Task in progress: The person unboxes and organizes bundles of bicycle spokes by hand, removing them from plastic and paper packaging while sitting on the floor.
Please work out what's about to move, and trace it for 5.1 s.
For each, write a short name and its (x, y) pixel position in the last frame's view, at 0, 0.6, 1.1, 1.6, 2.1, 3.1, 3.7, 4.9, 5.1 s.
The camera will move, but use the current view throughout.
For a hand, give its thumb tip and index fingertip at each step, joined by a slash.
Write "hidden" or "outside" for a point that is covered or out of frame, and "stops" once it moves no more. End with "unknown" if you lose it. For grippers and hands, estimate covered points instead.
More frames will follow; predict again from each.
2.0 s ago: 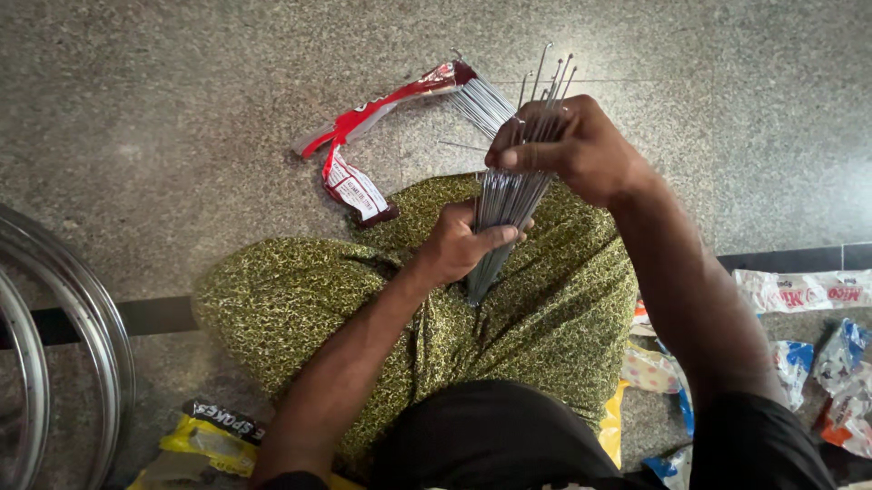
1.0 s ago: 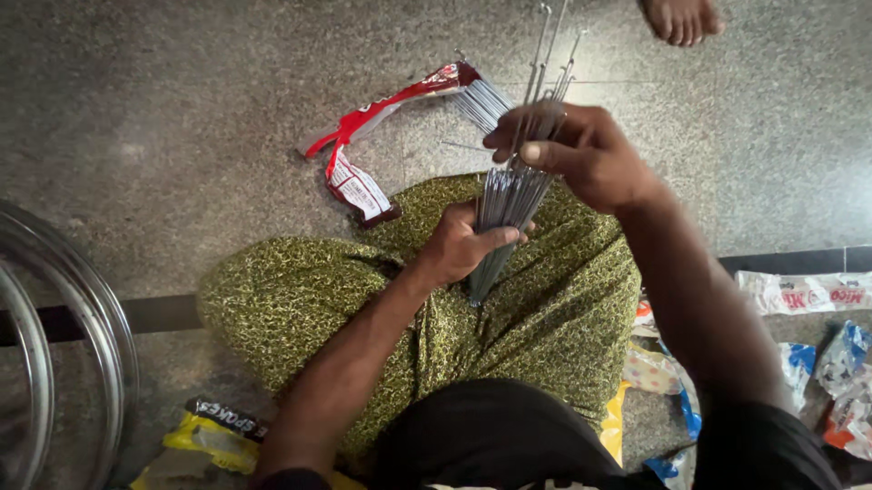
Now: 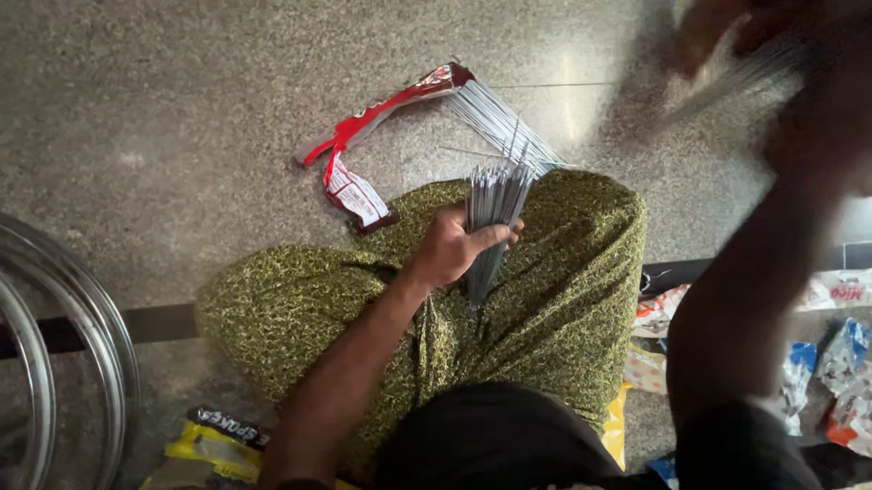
small bunch of steel spokes: (763, 68) (526, 105) hidden hidden hidden hidden hidden hidden hidden
few loose steel spokes: hidden hidden hidden (517, 116) (504, 122) (524, 105) (533, 77) (516, 150) (528, 151)
left hand: (504, 231)/(515, 218) (495, 222)/(508, 210) (488, 220)/(493, 216) (492, 220)/(500, 218) (495, 222)/(503, 211) (495, 220)/(499, 217) (500, 222)/(508, 215) stops
right hand: (729, 98)/(687, 97) (543, 113)/(547, 113) (491, 170)/(493, 158) (509, 118)/(510, 127) (508, 140)/(510, 140) (490, 174)/(492, 174) (558, 25)/(556, 21) (526, 141)/(526, 116) (547, 100)/(549, 72)

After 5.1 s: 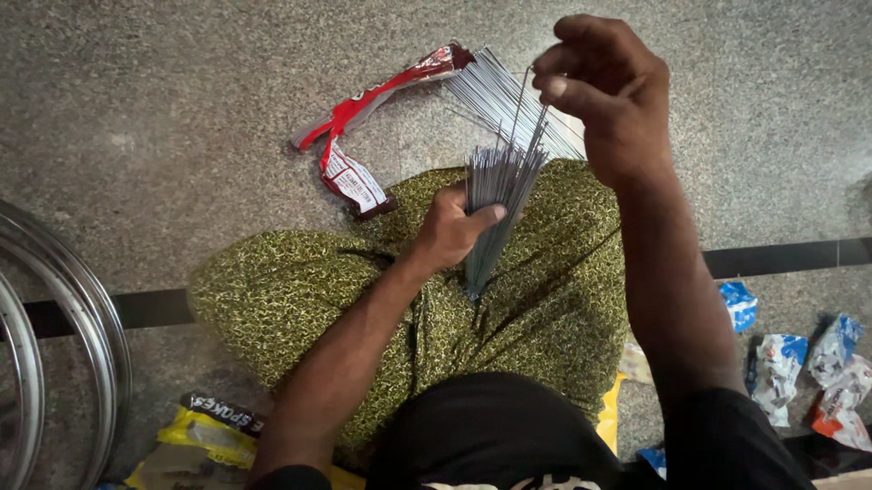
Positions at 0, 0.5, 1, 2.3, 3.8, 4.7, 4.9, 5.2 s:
large bundle of steel spokes: (492, 220) (491, 217) (491, 221) (487, 216) (513, 266) (505, 282) (504, 275) (501, 270)
few loose steel spokes: (531, 136) (533, 128) (535, 135) (753, 123) hidden hidden hidden hidden
left hand: (500, 211)/(509, 204) (498, 210)/(506, 207) (501, 211)/(509, 201) (500, 216)/(506, 210) (519, 292)/(519, 283) (509, 259)/(525, 259) (507, 259)/(519, 257) (508, 265)/(513, 253)
right hand: (552, 84)/(555, 55) (555, 103)/(552, 109) (526, 142)/(527, 144) (752, 109)/(693, 116) (507, 185)/(481, 186) (551, 257)/(552, 249) (521, 251)/(524, 244) (506, 258)/(508, 243)

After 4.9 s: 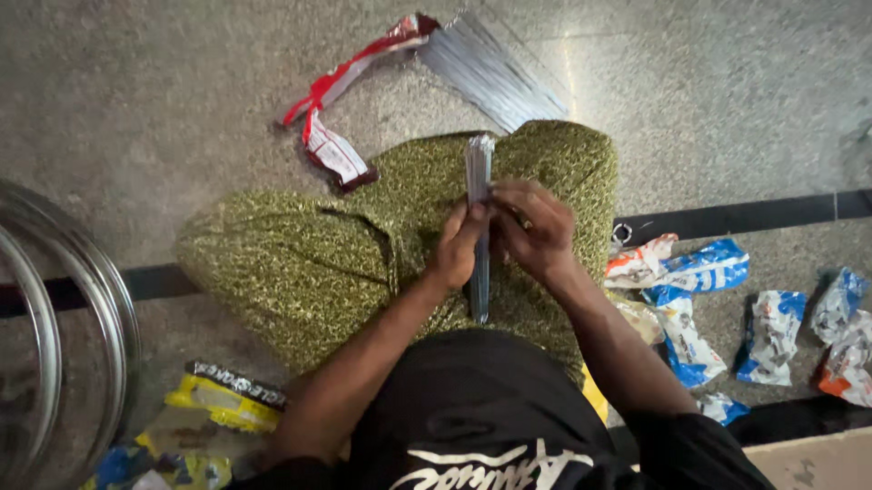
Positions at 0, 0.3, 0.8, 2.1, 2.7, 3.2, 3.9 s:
large bundle of steel spokes: (480, 229) (476, 224) (431, 243) (420, 99) (505, 47) hidden hidden
long red spoke wrapper: (328, 86) (328, 86) (328, 86) (328, 86) (328, 86) (254, 120) (168, 168)
blue and white plastic packet: (700, 271) (700, 271) (700, 271) (700, 271) (700, 271) (700, 271) (724, 270)
left hand: (481, 212)/(496, 212) (484, 219)/(490, 208) (425, 189)/(437, 186) (428, 55)/(424, 47) (414, 125)/(396, 107) (321, 127)/(303, 122) (243, 198)/(240, 184)
right hand: (495, 202)/(496, 194) (481, 212)/(481, 194) (440, 272)/(439, 259) (442, 185)/(445, 159) (530, 89)/(545, 73) (617, 114)/(633, 98) (662, 311)/(667, 276)

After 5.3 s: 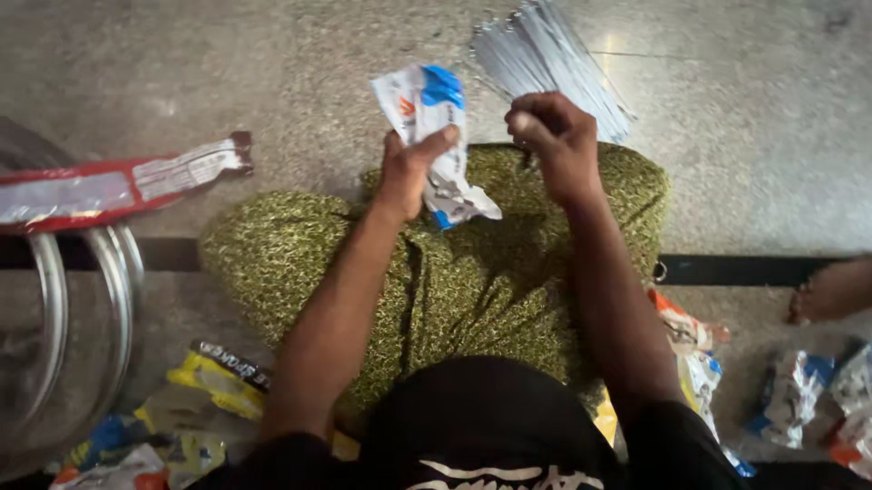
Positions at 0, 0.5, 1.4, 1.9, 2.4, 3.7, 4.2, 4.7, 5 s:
blue and white plastic packet: (433, 143) (480, 151) (495, 152) (514, 169) (509, 136) (837, 405) (867, 446) stops
steel hub axle: hidden hidden hidden hidden (603, 130) (402, 144) hidden hidden hidden
left hand: (455, 136)/(454, 121) (495, 186)/(470, 144) (484, 186)/(477, 159) (491, 197)/(491, 173) (460, 180)/(450, 167) (397, 100)/(395, 97) (193, 175)/(189, 179) (200, 171)/(194, 170) (182, 101)/(172, 91)
right hand: (514, 121)/(513, 115) (501, 129)/(493, 142) (508, 143)/(502, 130) (525, 143)/(514, 142) (674, 102)/(651, 104) (862, 359)/(857, 363) (676, 326)/(687, 320) (675, 337)/(690, 320) (606, 361)/(615, 365)

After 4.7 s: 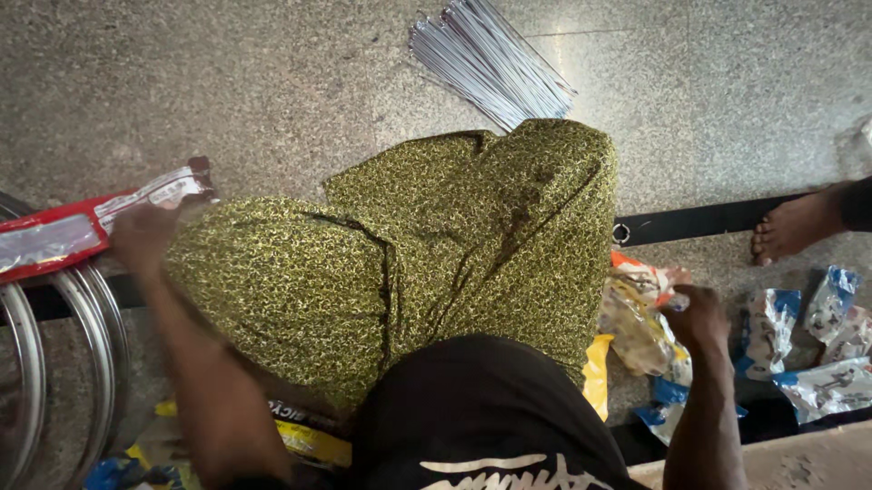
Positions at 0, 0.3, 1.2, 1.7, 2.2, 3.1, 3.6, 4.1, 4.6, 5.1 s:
blue and white plastic packet: (683, 341) (683, 341) (683, 341) (683, 341) (683, 341) (683, 341) (677, 350) (725, 235) (451, 209) (460, 191)
orange and white plastic packet: (646, 279) (635, 291) (647, 255) stops
left hand: (162, 204)/(157, 204) (121, 138)/(109, 129) (378, 136)/(366, 129) (383, 144)/(370, 133) (384, 145)/(369, 139) (385, 146)/(372, 134) (391, 147)/(377, 132) (501, 213)/(494, 187) (487, 210)/(463, 181) (476, 210)/(453, 189)
right hand: (661, 310)/(674, 291) (597, 343)/(606, 345) (695, 269)/(716, 255) (695, 282)/(719, 274) (755, 300)/(783, 291) (681, 327)/(704, 306) (672, 363)/(683, 334) (700, 236)/(727, 217) (487, 161)/(473, 154) (471, 159)/(471, 156)

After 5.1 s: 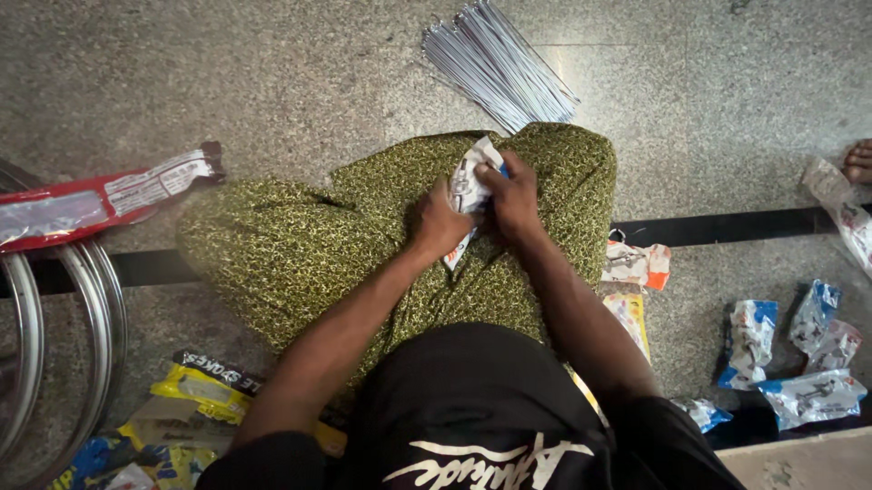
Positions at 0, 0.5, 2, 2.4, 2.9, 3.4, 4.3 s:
blue and white plastic packet: (471, 195) (477, 182) (478, 183) (294, 117) (392, 112) (794, 310) (825, 371)
steel hub axle: hidden hidden (516, 140) (443, 118) (326, 151) stops
left hand: (479, 219)/(458, 197) (459, 212)/(455, 187) (494, 236)/(477, 194) (361, 134)/(360, 126) (436, 161)/(382, 119) (454, 175)/(428, 137) (415, 147)/(399, 122)
right hand: (478, 169)/(478, 166) (494, 155)/(485, 164) (565, 109)/(545, 117) (482, 91)/(470, 99) (437, 117)/(417, 118) (783, 288)/(791, 280) (629, 365)/(640, 344)

